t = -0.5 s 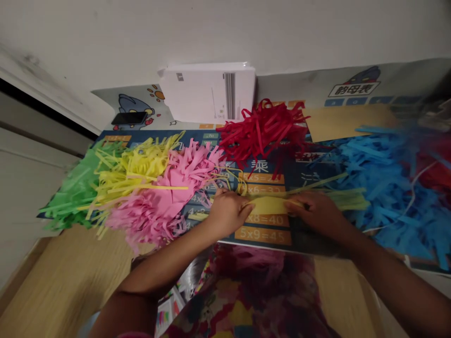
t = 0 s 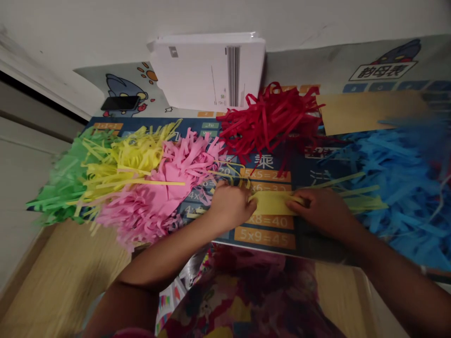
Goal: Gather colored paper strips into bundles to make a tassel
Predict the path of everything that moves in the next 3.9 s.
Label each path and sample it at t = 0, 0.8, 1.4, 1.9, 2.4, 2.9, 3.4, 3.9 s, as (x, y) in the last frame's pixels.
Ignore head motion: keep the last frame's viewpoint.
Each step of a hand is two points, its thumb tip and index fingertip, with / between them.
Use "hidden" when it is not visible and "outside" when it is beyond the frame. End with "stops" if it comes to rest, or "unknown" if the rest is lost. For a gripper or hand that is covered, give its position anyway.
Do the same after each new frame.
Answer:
yellow fringed paper tassel: (271, 202) (273, 201) (269, 196) (268, 196) (270, 196) (269, 192) (265, 196) (266, 196)
left hand: (253, 198)/(244, 205) (265, 219)/(259, 208) (248, 203)/(249, 202) (250, 193)/(241, 201) (254, 195)/(255, 192) (260, 196)/(255, 195) (246, 197)/(244, 196) (246, 189)/(241, 195)
right hand: (287, 201)/(302, 210) (289, 215)/(279, 211) (291, 197)/(287, 200) (286, 190)/(291, 197) (287, 194)/(287, 195) (280, 194)/(280, 191) (284, 196)/(286, 198) (285, 193)/(288, 197)

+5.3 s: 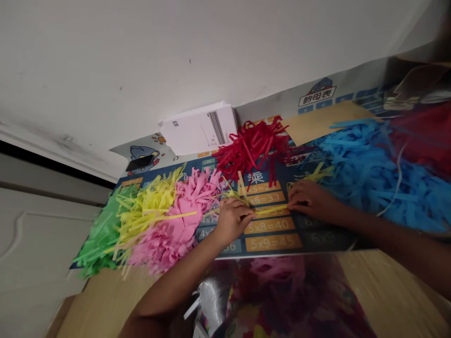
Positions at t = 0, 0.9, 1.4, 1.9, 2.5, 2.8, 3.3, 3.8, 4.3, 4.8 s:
yellow fringed paper tassel: (270, 210) (271, 209) (271, 205) (307, 317) (273, 279) (254, 266) (252, 268) (280, 273) (281, 270) (284, 261)
left hand: (256, 214)/(254, 215) (256, 212)/(253, 213) (271, 212)/(270, 211) (288, 271)/(288, 270) (273, 249)/(278, 251) (246, 225)/(250, 232) (247, 225)/(249, 231) (279, 245)/(281, 247) (285, 245)/(285, 247) (289, 253)/(295, 249)
right hand: (288, 205)/(289, 207) (287, 204)/(288, 202) (277, 208)/(280, 213) (291, 273)/(292, 270) (280, 246)/(283, 247) (274, 164)/(270, 163) (276, 155)/(274, 157) (291, 241)/(289, 232) (291, 244)/(294, 234) (295, 243)/(301, 239)

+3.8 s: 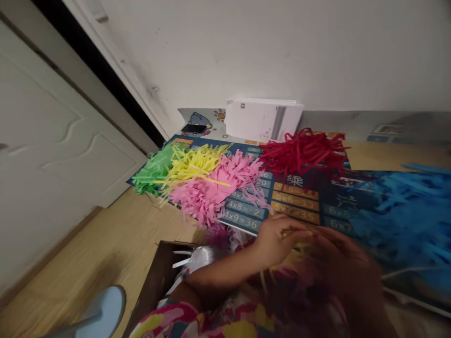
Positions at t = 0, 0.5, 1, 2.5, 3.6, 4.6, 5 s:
yellow fringed paper tassel: (295, 255) (299, 252) (305, 248) hidden (323, 258) (289, 248) (289, 251)
white string: (416, 269) (416, 269) (416, 269) (416, 269) (374, 228) (357, 249) (373, 257)
left hand: (308, 231)/(308, 235) (314, 234)/(311, 237) (316, 240)/(323, 241) (320, 240)/(324, 241) (344, 243)/(331, 245) (303, 227)/(293, 223) (305, 232)/(296, 227)
right hand: (314, 238)/(313, 232) (318, 237)/(321, 234) (321, 240)/(325, 241) (326, 245)/(322, 243) (363, 227)/(357, 234) (315, 235)/(311, 245) (309, 234)/(306, 241)

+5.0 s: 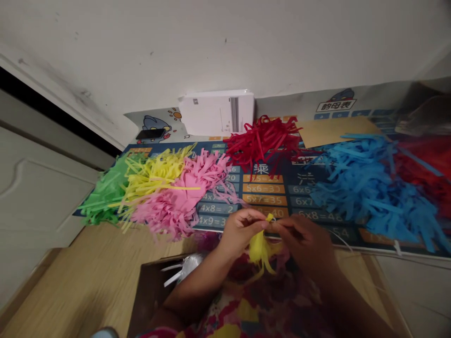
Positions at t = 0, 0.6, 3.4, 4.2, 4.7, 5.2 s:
yellow fringed paper tassel: (261, 247) (266, 250) hidden hidden (257, 257) (257, 257)
green fringed paper tassel: (107, 191) (107, 191) (108, 187) (78, 174) (118, 133) (242, 200)
white string: (328, 232) (329, 234) hidden hidden hidden (370, 201)
left hand: (271, 224)/(264, 220) (276, 231)/(264, 228) (103, 171)/(106, 172) (56, 160)/(58, 157) (128, 152)/(138, 149) (225, 220)/(233, 221)
right hand: (276, 224)/(275, 231) (278, 232)/(271, 216) unknown

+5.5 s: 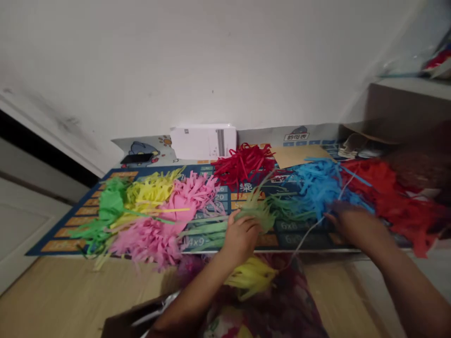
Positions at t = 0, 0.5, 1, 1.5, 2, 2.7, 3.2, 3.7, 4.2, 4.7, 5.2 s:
green fringed paper tassel: (255, 216) (248, 214) (258, 231) (256, 226) (254, 222) (260, 219) (253, 219) stops
left hand: (257, 230)/(263, 230) (232, 228)/(240, 222) (254, 236)/(262, 231) (243, 223)/(245, 222) (242, 216)/(241, 217) (249, 233)/(248, 226) (247, 221)/(247, 221) (241, 215)/(238, 219) (241, 213)/(238, 213) (247, 218)/(244, 217) (239, 215)/(238, 216)
right hand: (321, 210)/(320, 211) (268, 219)/(262, 221) (272, 240)/(269, 244) (269, 221)/(269, 225) (263, 213)/(267, 219) (274, 223)/(265, 221) (262, 221)/(258, 218) (267, 213)/(270, 218) (268, 211)/(271, 214) (263, 212)/(264, 215) (269, 216)/(269, 219)

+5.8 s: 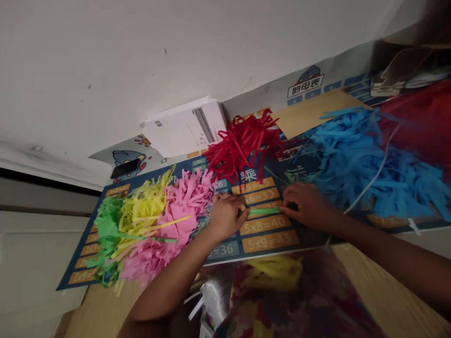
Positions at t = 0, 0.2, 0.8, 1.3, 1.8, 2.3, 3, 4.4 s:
green fringed paper tassel: (265, 211) (263, 212) (263, 210) (265, 212) (266, 213) outside outside outside
left hand: (247, 209)/(243, 214) (249, 211)/(251, 210) (257, 214)/(256, 213) (251, 212)/(250, 216) (261, 217)/(261, 214) outside outside outside
right hand: (282, 205)/(285, 208) (278, 209)/(279, 213) (273, 209)/(274, 212) (279, 204)/(281, 205) (271, 209)/(275, 214) outside/(297, 329) outside (314, 153)/(317, 144)

